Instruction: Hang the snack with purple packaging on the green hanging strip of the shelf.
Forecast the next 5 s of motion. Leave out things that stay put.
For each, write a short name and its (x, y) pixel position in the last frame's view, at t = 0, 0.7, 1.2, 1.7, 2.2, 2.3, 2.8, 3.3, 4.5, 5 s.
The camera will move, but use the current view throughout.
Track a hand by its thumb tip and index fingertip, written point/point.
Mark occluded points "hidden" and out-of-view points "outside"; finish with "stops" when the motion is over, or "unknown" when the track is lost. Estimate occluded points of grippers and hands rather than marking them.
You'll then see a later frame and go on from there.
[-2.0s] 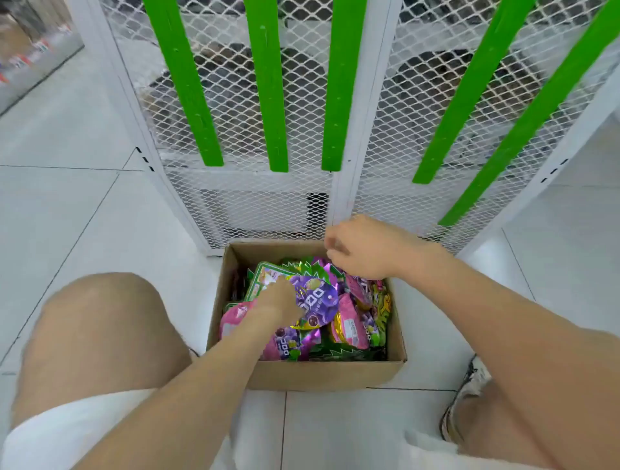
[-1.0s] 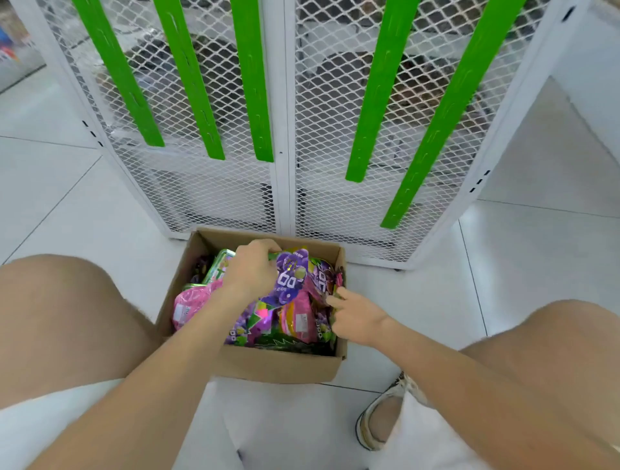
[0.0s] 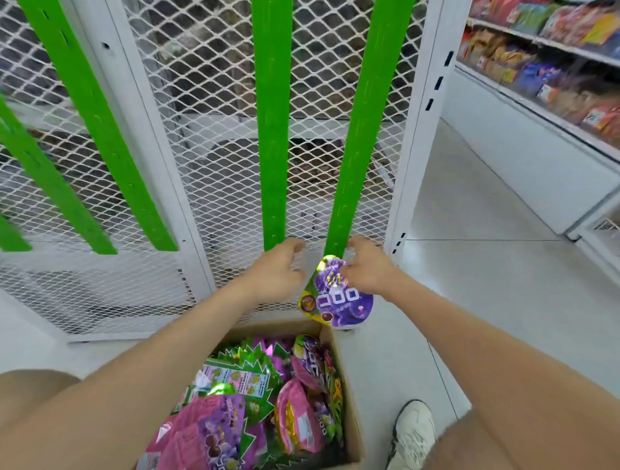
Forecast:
purple grape candy pouch: (337, 296) (320, 370) (327, 422) (312, 419) (314, 420) (316, 418) (318, 425) (308, 425) hidden hidden
purple grape candy pouch: hidden hidden hidden hidden hidden hidden hidden hidden (298, 386) (333, 378)
long green hanging strip: (366, 121) (342, 188) (320, 234) (322, 237) (325, 242) (325, 244) (325, 248) (326, 245) (349, 219) (349, 219)
left hand: (299, 273)/(302, 244) (313, 328)/(308, 346) (296, 352)/(300, 358) (298, 352)/(297, 366) (296, 368)/(302, 389) (298, 371)/(305, 389) (297, 376)/(299, 385) (291, 375)/(294, 376) (298, 358)/(301, 359) (317, 355)/(317, 352)
right hand: (347, 269)/(339, 248) (325, 340)/(328, 344) (333, 380)/(328, 387) (308, 370)/(314, 384) (308, 370)/(332, 392) (307, 371)/(332, 392) (310, 374)/(332, 397) (301, 383)/(306, 389) (313, 391)/(309, 386) (344, 369)/(346, 361)

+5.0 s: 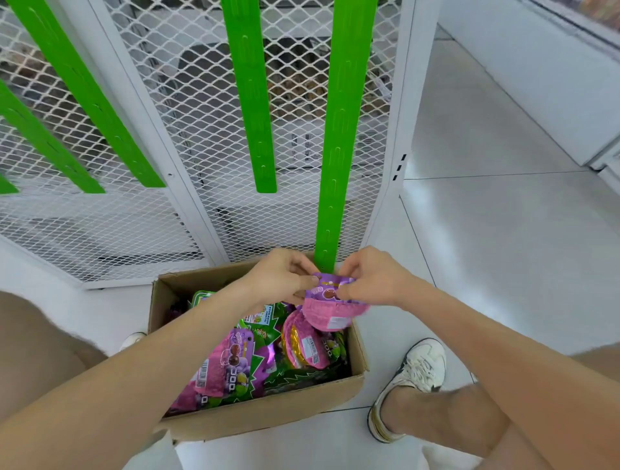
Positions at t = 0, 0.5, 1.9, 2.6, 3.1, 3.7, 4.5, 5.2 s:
purple grape candy pouch: (331, 302) (335, 324) (321, 312) (310, 293) stops
purple grape candy pouch: hidden hidden hidden hidden (215, 377) (226, 366) (325, 280) (317, 290)
long green hanging strip: (341, 131) (341, 131) (333, 141) (340, 137) (340, 137) (340, 137) (340, 137) (335, 108)
left hand: (315, 282)/(314, 279) (325, 277)/(315, 285) (303, 268)/(309, 279) (243, 343)/(249, 328) (236, 345)/(239, 332) (246, 337)/(233, 334) (309, 254)/(320, 218) (313, 236)/(307, 249)
right hand: (341, 292)/(343, 285) (344, 296)/(335, 300) (315, 282)/(319, 276) (338, 317)/(347, 312) (310, 344)/(318, 338) (295, 334)/(299, 339) (333, 237)/(357, 260) (333, 244)/(351, 270)

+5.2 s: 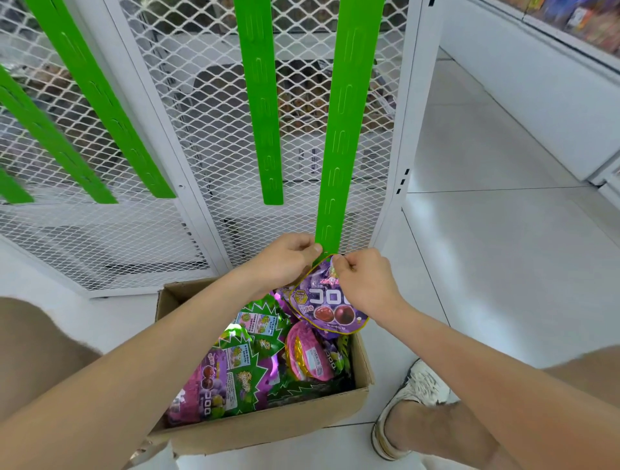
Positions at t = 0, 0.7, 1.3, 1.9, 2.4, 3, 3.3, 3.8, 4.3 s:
purple grape candy pouch: (326, 298) (319, 289) (318, 273) stops
purple grape candy pouch: (308, 352) (308, 352) (308, 352) (314, 361) (310, 314) (324, 310) (334, 268) (334, 246) (324, 259)
long green hanging strip: (344, 126) (345, 125) (346, 141) (346, 141) (346, 141) (346, 141) (346, 141) (354, 82) (348, 94)
left hand: (320, 248)/(313, 260) (319, 248)/(314, 260) (296, 272)/(287, 252) (297, 348)/(306, 349) (291, 284)/(287, 285) (315, 288)/(321, 262) (307, 262)/(298, 251) (330, 216)/(322, 231) (329, 217)/(325, 237)
right hand: (339, 255)/(357, 281) (334, 251)/(354, 277) (350, 294)/(357, 296) (342, 333)/(348, 330) (342, 353)/(349, 328) (316, 274)/(312, 277) (352, 251)/(366, 258) (344, 221)/(365, 245) (345, 232)/(366, 256)

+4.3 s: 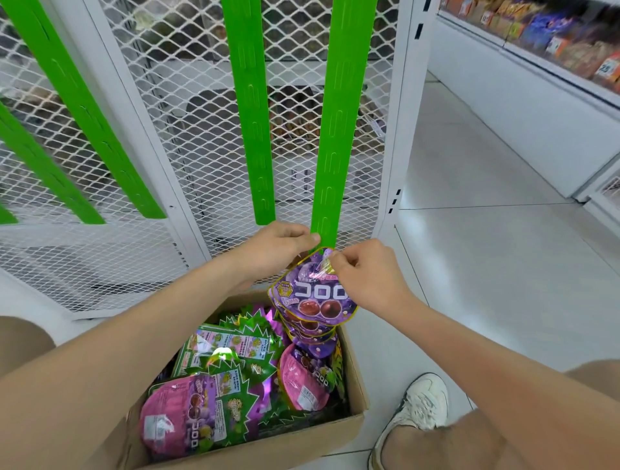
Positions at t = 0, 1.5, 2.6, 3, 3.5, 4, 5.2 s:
purple grape candy pouch: (304, 379) (307, 325) (321, 275) (330, 251) (316, 270) (318, 259) (318, 259)
purple grape candy pouch: hidden (303, 376) (303, 376) (303, 376) (303, 376) (303, 376) (302, 280)
long green hanging strip: (338, 126) (344, 121) (344, 121) (349, 92) (345, 100) stops
left hand: (322, 238)/(317, 259) (283, 300)/(285, 304) (299, 262)/(291, 255) (318, 223)/(326, 207) (323, 211)/(309, 234) (296, 282)/(286, 283) (271, 292)/(282, 285)
right hand: (338, 254)/(359, 278) (336, 360)/(343, 340) (344, 254)/(342, 259) (342, 217)/(338, 223) (338, 231)/(340, 249) (344, 297)/(368, 302) (336, 282)/(338, 286)

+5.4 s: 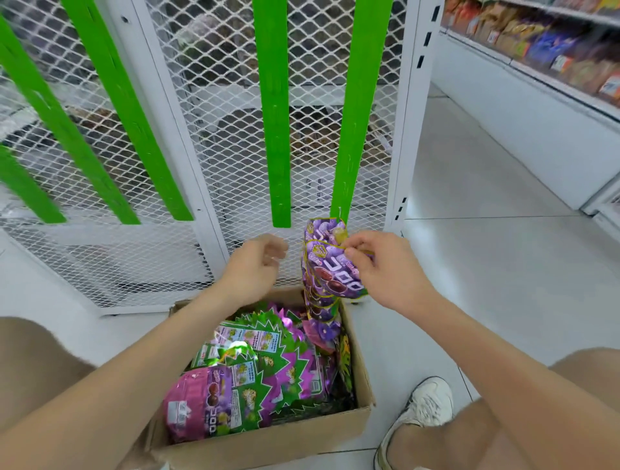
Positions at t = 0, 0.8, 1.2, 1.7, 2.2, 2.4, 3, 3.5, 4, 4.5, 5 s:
purple grape candy pouch: (336, 269) (330, 245) (321, 245) (327, 258) (336, 230) (328, 244) stops
purple grape candy pouch: hidden (325, 330) (325, 330) (325, 330) (325, 330) (325, 330) (324, 333) (308, 304) (327, 246) (347, 194) (345, 216)
long green hanging strip: (356, 111) (353, 102) (350, 97) (349, 107) (360, 137) (360, 137) (360, 137) (360, 137) (360, 137) (366, 55) (363, 66)
left hand: (266, 268)/(287, 252) (336, 192)/(324, 212) (321, 205)/(324, 215) (320, 204)/(324, 212) (326, 302)/(313, 299) (314, 325)/(306, 318) (311, 330)/(306, 319) (321, 312)/(318, 303) (315, 222)/(317, 215) (345, 174)/(352, 168) (340, 164)/(344, 173)
right hand: (350, 252)/(342, 252) (335, 221)/(347, 205) (318, 215)/(342, 199) (336, 218)/(346, 215) (355, 229)/(360, 234) (361, 274)/(377, 273) (363, 299)/(369, 303) (320, 293)/(317, 300) (336, 212)/(334, 215) (358, 152)/(355, 163) (360, 168)/(371, 194)

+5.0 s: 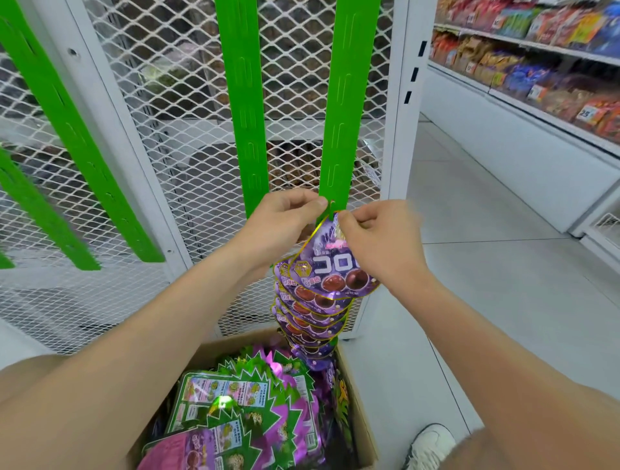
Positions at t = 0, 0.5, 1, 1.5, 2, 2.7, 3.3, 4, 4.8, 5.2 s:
purple grape candy pouch: (317, 360) (317, 360) (317, 360) (317, 360) (317, 360) (318, 352) (312, 321) stops
purple grape candy pouch: (313, 347) (313, 347) (313, 347) (313, 347) (313, 347) (316, 332) (312, 312) stops
purple grape candy pouch: (311, 335) (311, 335) (311, 335) (311, 335) (311, 335) (315, 312) (310, 303) stops
purple grape candy pouch: (311, 322) (311, 322) (311, 322) (311, 322) (311, 322) (317, 290) (311, 293) stops
purple grape candy pouch: (312, 308) (312, 308) (312, 308) (312, 308) (312, 308) (318, 279) (312, 282) stops
purple grape candy pouch: (310, 293) (310, 293) (310, 293) (310, 293) (310, 293) (318, 264) (314, 269) stops
purple grape candy pouch: (331, 260) (321, 247) (325, 247) (325, 247) (325, 247) (322, 242) (316, 250) stops
purple grape candy pouch: hidden hidden hidden (328, 427) (328, 427) (328, 427) (328, 427) (335, 433) (278, 326) (330, 215)
long green hanging strip: (345, 105) (338, 147) (338, 147) (338, 147) (338, 147) (338, 169) stops
cardboard box of snacks: (257, 413) (257, 413) (257, 413) outside outside outside outside (244, 458) stops
left hand: (324, 204)/(328, 213) (284, 254)/(272, 241) (263, 432)/(255, 389) outside/(244, 461) (271, 431)/(263, 413) (260, 398)/(268, 370) (259, 403)/(270, 385) (274, 411)/(279, 409) (275, 293)/(283, 290) (309, 208)/(307, 170)
right hand: (346, 208)/(359, 236) (331, 238)/(337, 239) (351, 367)/(358, 361) outside (353, 398)/(360, 382) (323, 310)/(337, 288) (331, 363)/(340, 368) (355, 396)/(355, 392) (293, 275)/(297, 288) (345, 179)/(341, 194)

